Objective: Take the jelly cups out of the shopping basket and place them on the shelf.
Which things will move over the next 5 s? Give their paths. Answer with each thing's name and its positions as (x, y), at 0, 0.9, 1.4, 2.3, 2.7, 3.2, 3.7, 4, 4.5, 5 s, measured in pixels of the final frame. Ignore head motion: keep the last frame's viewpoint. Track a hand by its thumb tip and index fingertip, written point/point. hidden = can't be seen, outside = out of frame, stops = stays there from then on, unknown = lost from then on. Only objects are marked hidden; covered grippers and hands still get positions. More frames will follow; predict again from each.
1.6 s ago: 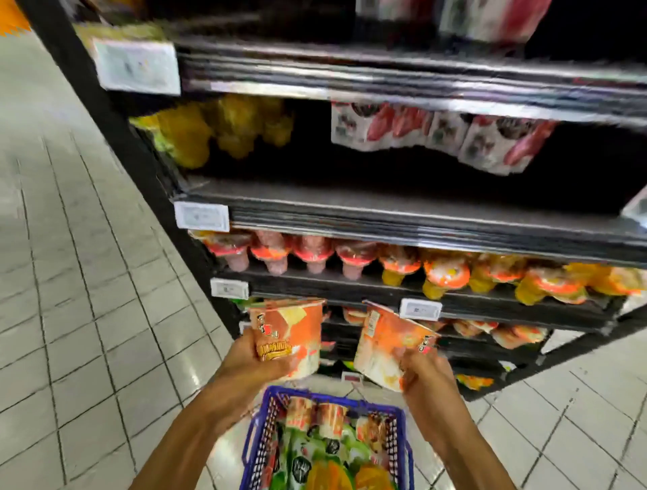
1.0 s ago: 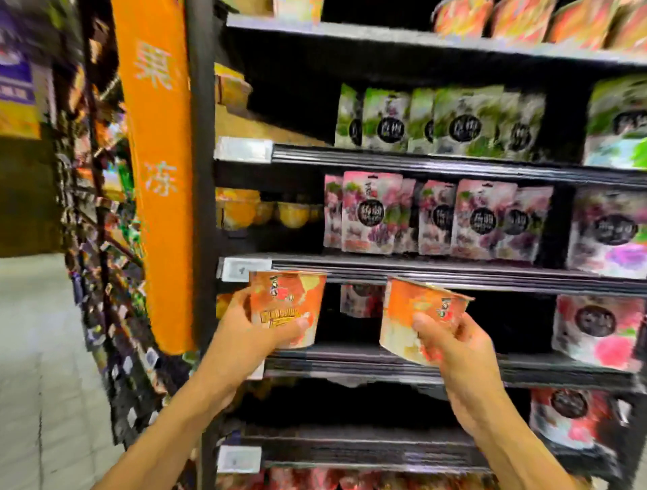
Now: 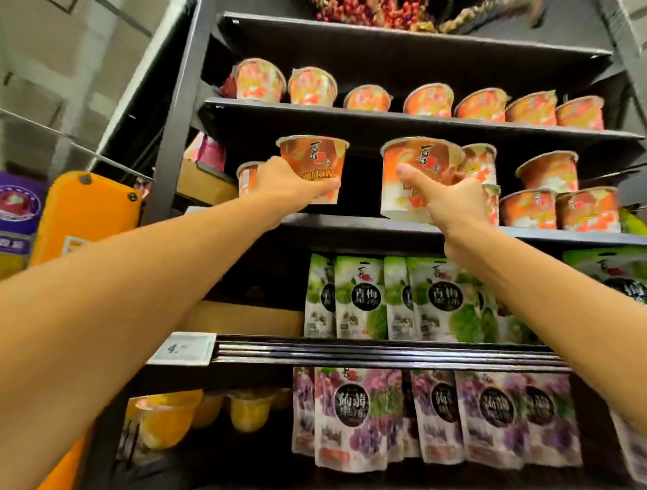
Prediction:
orange jelly cup: (312, 169) (322, 189) stops
orange jelly cup: (419, 178) (388, 184) (376, 189) (378, 194) stops
left hand: (339, 179)/(308, 175) (323, 183)/(287, 185) (267, 208)/(259, 211) (297, 299)/(303, 295) outside unknown
right hand: (400, 159)/(433, 170) (368, 171)/(410, 175) (355, 185)/(406, 186) (409, 288)/(409, 279) outside unknown

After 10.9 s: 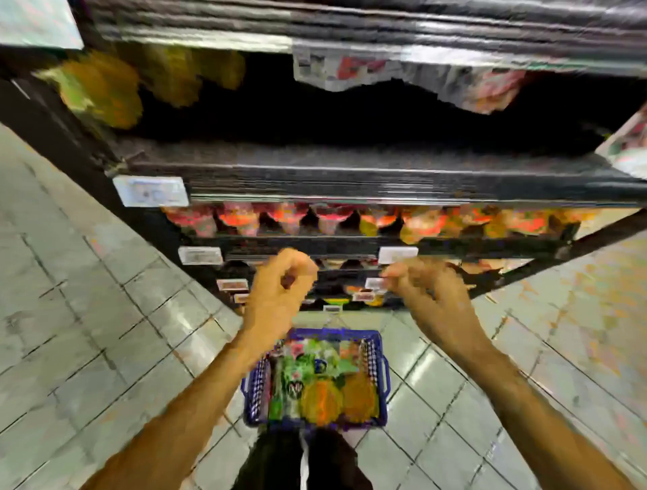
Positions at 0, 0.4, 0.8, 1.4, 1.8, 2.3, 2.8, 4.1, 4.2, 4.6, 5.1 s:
orange jelly cup: (350, 351) (350, 351) (348, 351) (326, 360) (322, 335) hidden hidden hidden hidden hidden hidden
left hand: (310, 269)/(315, 276) (313, 372)/(316, 372) (321, 373)/(323, 373) (330, 366)/(326, 356) (321, 346)/(315, 331) unknown
right hand: (393, 273)/(381, 282) (359, 362)/(356, 360) (353, 352)/(360, 350) (331, 346)/(327, 346) (339, 328)/(338, 317) unknown

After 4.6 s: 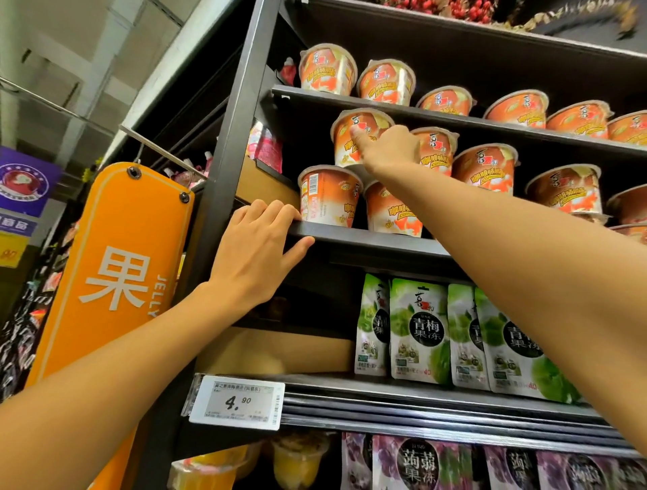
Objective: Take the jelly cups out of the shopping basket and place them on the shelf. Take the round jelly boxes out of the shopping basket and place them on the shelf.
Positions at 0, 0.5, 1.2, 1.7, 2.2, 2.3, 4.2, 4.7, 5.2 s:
left hand: (309, 237)/(293, 222) (307, 237)/(301, 206) outside unknown
right hand: (353, 122)/(377, 148) (416, 131)/(422, 133) outside unknown

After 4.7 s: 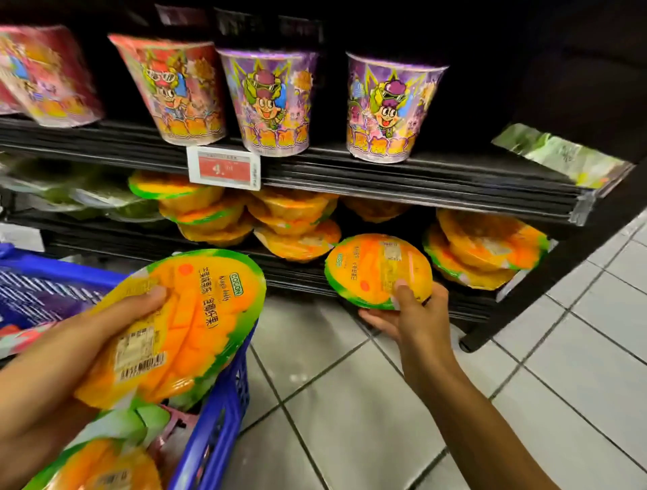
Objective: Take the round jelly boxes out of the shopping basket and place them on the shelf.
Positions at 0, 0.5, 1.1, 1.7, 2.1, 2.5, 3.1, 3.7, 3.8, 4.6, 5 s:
round mango jelly box: hidden (381, 256) (353, 266) (353, 266) (353, 266) (353, 266) (353, 266) (353, 266) (353, 266) hidden hidden
round mango jelly box: hidden (245, 305) (281, 289) (400, 241) (397, 240) (391, 233) (386, 230) stops
round mango jelly box: (101, 468) (101, 468) (101, 468) (101, 468) (101, 468) (101, 468) outside (63, 435) (99, 391) (381, 248) (391, 255)

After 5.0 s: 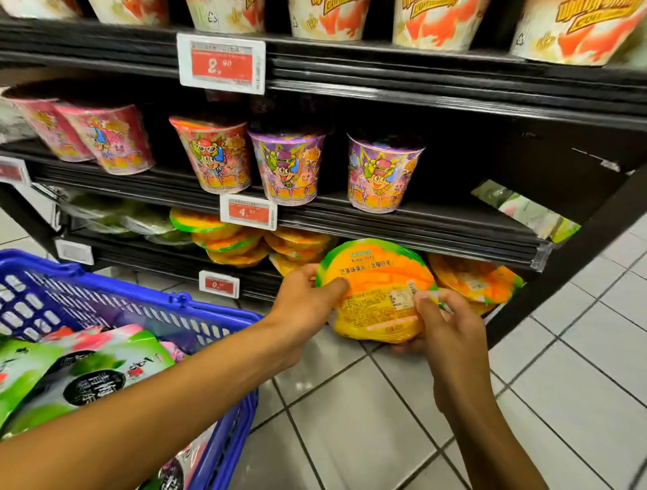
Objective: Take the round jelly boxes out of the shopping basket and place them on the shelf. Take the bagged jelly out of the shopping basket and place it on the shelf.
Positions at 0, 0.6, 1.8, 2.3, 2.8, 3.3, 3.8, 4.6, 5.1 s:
round mango jelly box: (377, 291) (378, 299) (379, 263) (379, 263) (379, 263) (379, 263) (379, 263) (379, 263) hidden
green plum jelly bag: (22, 372) (22, 372) (22, 372) (22, 372) (22, 372) outside (5, 406) outside hidden
green plum jelly bag: (72, 469) (72, 469) (72, 469) (72, 469) (72, 469) (72, 469) (142, 474) (124, 442) hidden
left hand: (347, 278)/(348, 270) (346, 285)/(351, 279) (224, 289)/(237, 284) outside outside outside outside outside unknown
right hand: (422, 290)/(415, 297) (422, 302)/(415, 310) (265, 301)/(262, 305) (159, 355)/(155, 359) (35, 480)/(13, 473) outside outside (23, 479)/(71, 473) unknown

